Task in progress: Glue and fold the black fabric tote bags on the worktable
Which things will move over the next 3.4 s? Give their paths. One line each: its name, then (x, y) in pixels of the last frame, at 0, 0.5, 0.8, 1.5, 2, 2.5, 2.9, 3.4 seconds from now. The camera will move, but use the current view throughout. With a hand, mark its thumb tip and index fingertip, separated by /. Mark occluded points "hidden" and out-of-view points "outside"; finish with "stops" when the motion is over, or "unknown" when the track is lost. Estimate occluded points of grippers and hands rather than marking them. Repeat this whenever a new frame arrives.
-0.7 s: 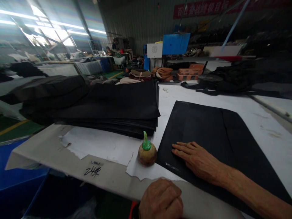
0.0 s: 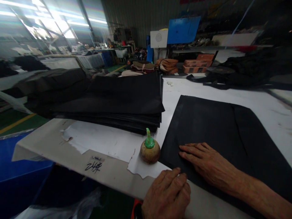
left hand: (187, 191)/(190, 187) (176, 182)/(186, 175) (167, 179)/(177, 181) (169, 183)/(178, 165) (172, 181)/(176, 165) (173, 191)/(178, 183) (192, 206)/(181, 170) (185, 203)/(177, 177)
right hand: (196, 160)/(179, 156) (194, 161)/(178, 156) (194, 163)/(179, 157) (194, 164)/(179, 157) (191, 160)/(180, 156) (184, 168)/(179, 156) stops

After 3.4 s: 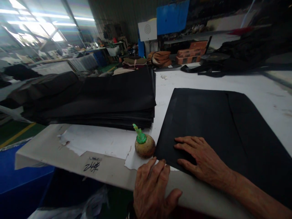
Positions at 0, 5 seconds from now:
black fabric tote bag panel: (213, 130) (214, 141)
right hand: (180, 159)/(174, 148) outside

